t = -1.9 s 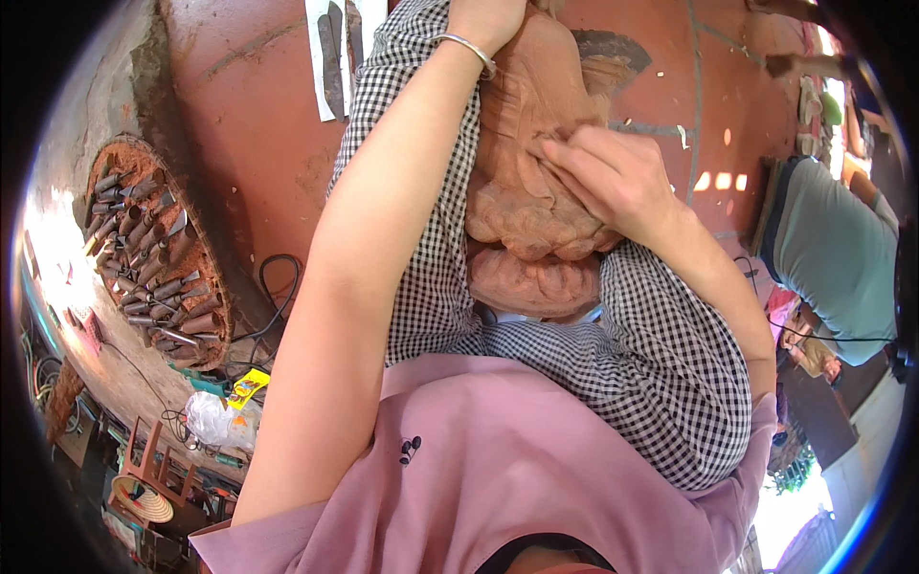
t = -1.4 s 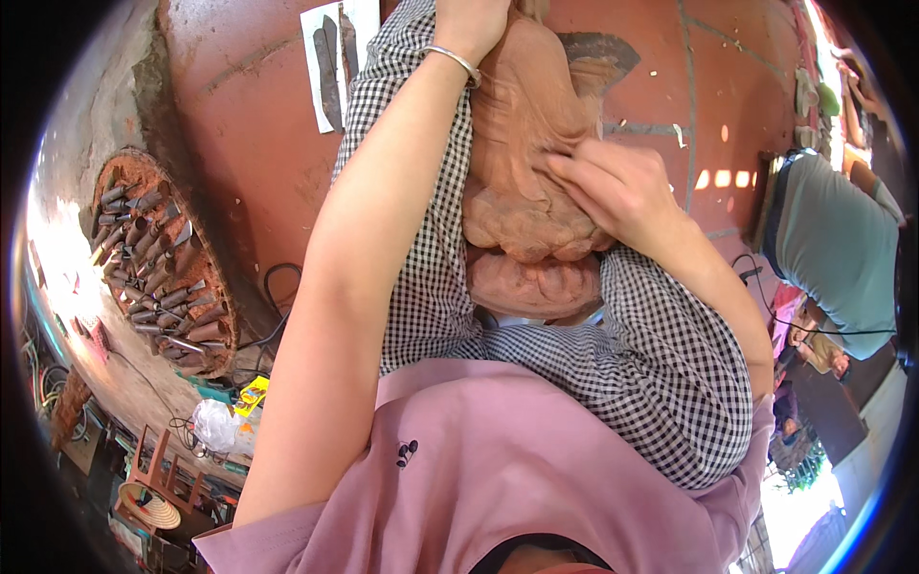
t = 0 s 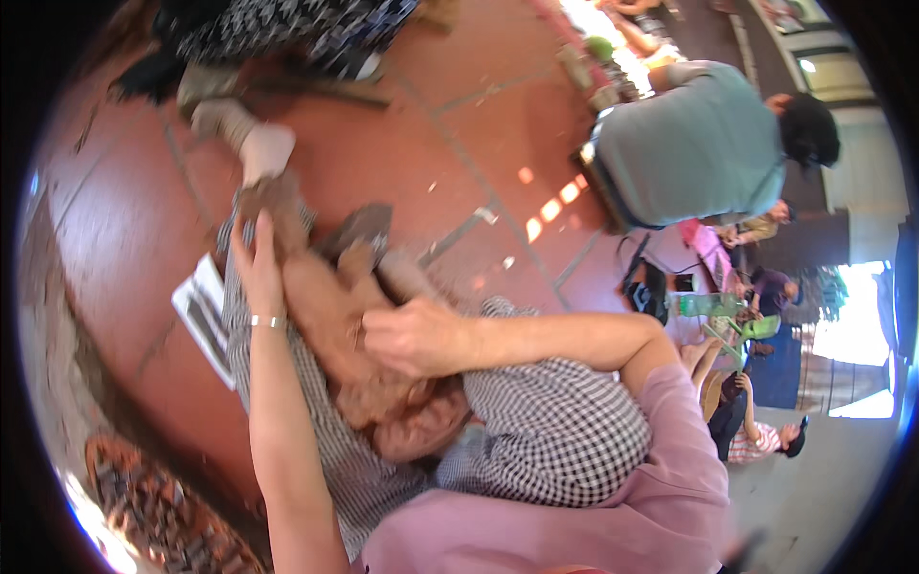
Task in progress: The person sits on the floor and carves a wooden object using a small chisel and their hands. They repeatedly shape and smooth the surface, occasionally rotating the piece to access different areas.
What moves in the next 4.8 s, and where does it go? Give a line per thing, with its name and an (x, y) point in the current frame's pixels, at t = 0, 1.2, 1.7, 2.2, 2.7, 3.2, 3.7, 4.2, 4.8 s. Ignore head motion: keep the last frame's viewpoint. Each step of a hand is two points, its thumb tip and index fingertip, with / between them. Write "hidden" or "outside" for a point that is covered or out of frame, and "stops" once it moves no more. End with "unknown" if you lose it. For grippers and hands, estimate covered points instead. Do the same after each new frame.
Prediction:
carved wooden statue: (345, 333) (359, 326) (362, 326) (362, 330) (366, 331) (364, 331) (369, 330) (370, 332) (371, 306)
small folded sandpaper piece: (359, 334) (374, 332) (359, 336) (360, 334) (374, 328) (364, 335) (407, 287) (385, 321) (368, 318)
left hand: (264, 215)/(248, 208) (273, 214)/(257, 208) (275, 205)/(256, 196) (272, 205)/(255, 191) (273, 204)/(254, 191) (271, 203)/(253, 188) (270, 204)/(256, 190) (270, 204)/(257, 191) (291, 200)/(266, 198)
right hand: (380, 358)/(383, 349) (383, 352)/(386, 344) (379, 346)/(377, 339) (386, 344)/(378, 338) (393, 346)/(387, 341) (377, 346)/(374, 342) (419, 304)/(418, 295) (403, 332)/(392, 324) (386, 325)/(377, 324)

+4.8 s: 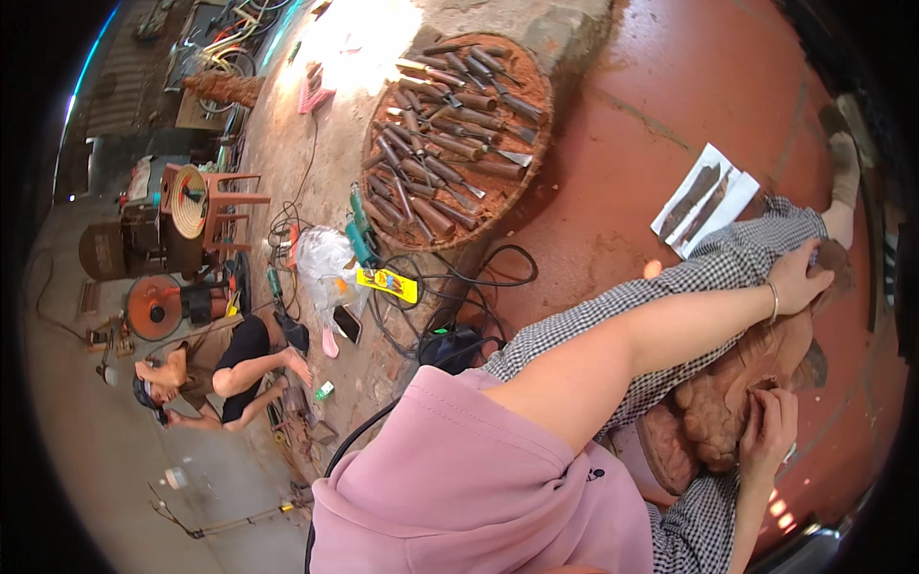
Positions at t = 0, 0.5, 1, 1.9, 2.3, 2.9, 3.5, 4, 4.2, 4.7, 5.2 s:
small folded sandpaper piece: (762, 387) (771, 411) (761, 397) (770, 402) (776, 420) (757, 415) (756, 412) (757, 398) (758, 410) (754, 391) (761, 410)
left hand: (826, 276)/(815, 240) (828, 278)/(816, 241) (829, 266)/(823, 244) (828, 262)/(826, 238) (826, 259)/(824, 238) (824, 255)/(818, 223) (829, 263)/(833, 245) stops
right hand: (756, 404)/(759, 397) (759, 414)/(762, 408) (748, 411)/(757, 408) (758, 423)/(765, 410) (766, 435)/(777, 425) (743, 444)/(753, 426) (744, 436)/(752, 423) (744, 424)/(750, 415) (745, 431)/(752, 422) (742, 416)/(748, 412) (748, 430)/(756, 427)

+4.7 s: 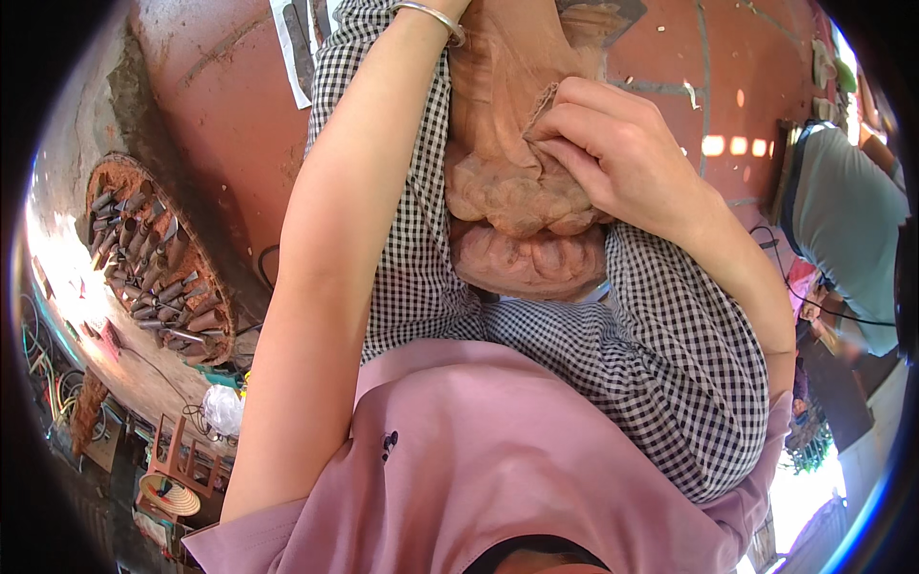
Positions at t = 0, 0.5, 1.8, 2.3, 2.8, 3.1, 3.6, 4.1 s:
carved wooden statue: (517, 100) (523, 106) (516, 104) (514, 102) (518, 105) (522, 108) (565, 117) (523, 98)
small folded sandpaper piece: (543, 112) (580, 118) (543, 121) (544, 128) (583, 113) (631, 73) (604, 68) (543, 110)
left hand: outside outside outside outside outside outside (610, 92)/(582, 67) (539, 126)/(523, 109)
right hand: (563, 151)/(564, 138) (591, 155)/(597, 143) (561, 151)/(571, 143) (557, 150)/(564, 146) (593, 139)/(592, 130) (646, 103)/(643, 86) (603, 132)/(626, 123) (592, 92)/(582, 78)

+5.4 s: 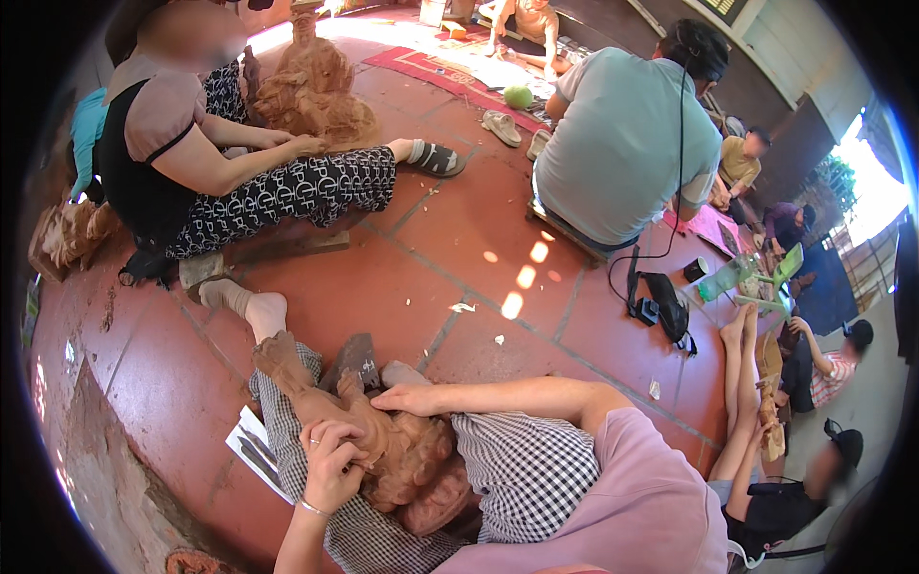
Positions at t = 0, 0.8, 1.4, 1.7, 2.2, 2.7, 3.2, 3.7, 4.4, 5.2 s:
small folded sandpaper piece: (359, 456) (358, 452) (386, 430) (371, 436) (380, 434) (376, 447) (383, 427) (383, 442) (324, 446) (370, 447)
left hand: (361, 462)/(360, 457) (360, 455)/(357, 455) (384, 436)/(377, 440) (379, 441)/(372, 443) (383, 435)/(371, 439) (378, 445)/(367, 454) (383, 428)/(373, 435) (381, 443)/(370, 447) (327, 449)/(321, 444) (364, 445)/(362, 443)
right hand: (372, 404)/(366, 409) (370, 408)/(372, 417) (373, 408)/(379, 421) (375, 411)/(383, 422) (381, 410)/(379, 424) (384, 412)/(380, 423) (384, 410)/(379, 416) (390, 408)/(383, 414) (391, 404)/(382, 413) (390, 400)/(382, 408)

